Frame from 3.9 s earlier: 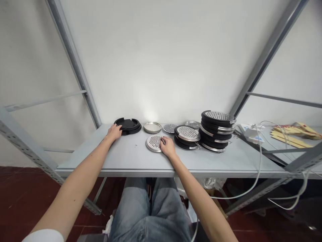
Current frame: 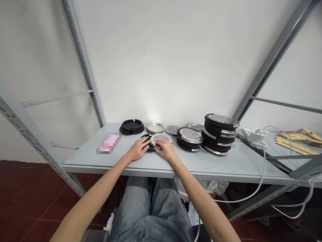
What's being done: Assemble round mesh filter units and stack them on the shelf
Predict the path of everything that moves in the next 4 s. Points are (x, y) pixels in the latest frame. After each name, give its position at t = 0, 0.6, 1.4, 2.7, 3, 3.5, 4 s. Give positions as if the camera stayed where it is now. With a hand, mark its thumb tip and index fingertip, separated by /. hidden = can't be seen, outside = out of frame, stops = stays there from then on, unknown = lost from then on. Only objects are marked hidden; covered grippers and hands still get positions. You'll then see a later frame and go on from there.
left hand: (148, 146)/(152, 140) (149, 148)/(153, 142) (149, 148)/(152, 142) (136, 138)/(138, 134) (145, 144)/(142, 133) (149, 153)/(149, 141) (150, 153)/(150, 143)
right hand: (155, 148)/(155, 146) (156, 149)/(155, 146) (166, 140)/(168, 136) (165, 141)/(165, 138) (165, 141)/(165, 137) (164, 141)/(164, 138) (163, 142)/(163, 138)

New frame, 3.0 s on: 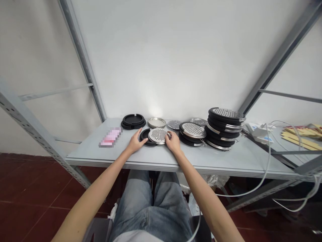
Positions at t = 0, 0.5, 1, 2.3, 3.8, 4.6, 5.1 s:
left hand: (147, 138)/(143, 128) (151, 147)/(151, 135) (151, 147)/(151, 137) (151, 148)/(151, 139) (152, 147)/(150, 139) (151, 147)/(150, 136) (149, 142)/(146, 132)
right hand: (167, 135)/(167, 132) (165, 135)/(165, 132) (164, 136)/(165, 133) (163, 140)/(162, 134) stops

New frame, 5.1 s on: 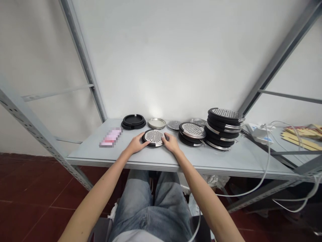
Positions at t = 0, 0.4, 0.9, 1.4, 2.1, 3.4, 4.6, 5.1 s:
left hand: (149, 142)/(146, 132) (149, 143)/(146, 133) (150, 143)/(148, 136) (149, 143)/(148, 136) (151, 147)/(149, 136) (148, 140)/(146, 133) (148, 140)/(146, 133) (145, 137)/(146, 134)
right hand: (162, 137)/(162, 136) (160, 140)/(161, 136) (158, 142)/(161, 134) (157, 146)/(161, 133) (157, 144)/(162, 131) (160, 139)/(162, 131) stops

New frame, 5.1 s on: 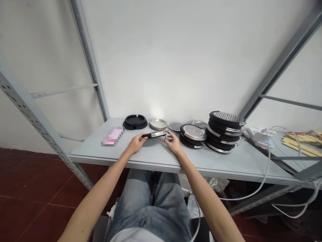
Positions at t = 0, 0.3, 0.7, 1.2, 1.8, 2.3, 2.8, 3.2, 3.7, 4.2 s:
left hand: (147, 137)/(148, 134) (146, 136)/(148, 134) (144, 134)/(146, 132) (152, 145)/(152, 136) (151, 145)/(151, 136) (152, 147)/(149, 134) (152, 146)/(148, 131) (153, 148)/(149, 133) (152, 147)/(150, 134) (150, 142)/(148, 133)
right hand: (163, 139)/(165, 130) (163, 138)/(165, 132) (163, 139)/(166, 135) (163, 141)/(164, 136) (159, 142)/(161, 134) (158, 143)/(160, 135) (157, 146)/(161, 133) (156, 148)/(161, 134) (157, 148)/(161, 134) (158, 145)/(162, 133)

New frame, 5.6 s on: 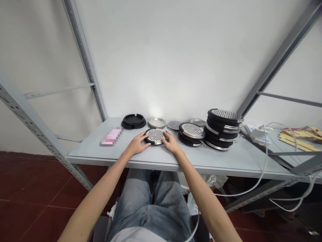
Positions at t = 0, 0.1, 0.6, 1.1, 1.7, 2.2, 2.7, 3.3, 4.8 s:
left hand: (150, 144)/(149, 135) (150, 144)/(148, 134) (149, 145)/(148, 134) (150, 145)/(149, 135) (149, 142)/(148, 134) (150, 144)/(148, 137) (145, 139)/(147, 133) (145, 139)/(147, 133) (148, 145)/(147, 134)
right hand: (161, 138)/(162, 132) (162, 137)/(163, 132) (163, 137)/(163, 134) (163, 138)/(163, 134) (159, 141)/(160, 133) (156, 144)/(156, 138) (158, 141)/(159, 133) (163, 138)/(162, 133) (158, 143)/(157, 139)

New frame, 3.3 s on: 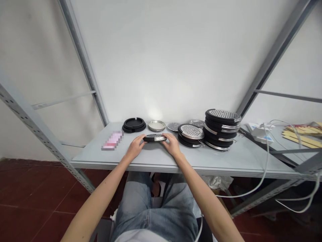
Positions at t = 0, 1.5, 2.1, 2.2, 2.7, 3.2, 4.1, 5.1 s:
black round plastic base: (154, 139) (152, 142) (152, 140) (153, 140) (154, 141) (158, 135) (188, 126) (190, 130)
perforated round metal disc: (155, 136) (152, 138) (152, 137) (153, 137) (154, 137) (159, 132) (188, 122) (190, 126)
left hand: (145, 141)/(147, 136) (148, 148)/(147, 137) (150, 148)/(148, 140) (148, 146)/(148, 138) (149, 146)/(149, 139) (143, 139)/(144, 137) (144, 141)/(145, 145) (145, 141)/(145, 146)
right hand: (162, 140)/(161, 135) (158, 145)/(156, 141) (154, 148)/(151, 141) (155, 147)/(152, 141) (153, 149)/(151, 140) (164, 140)/(162, 132) (188, 129)/(185, 124) (194, 138)/(190, 130)

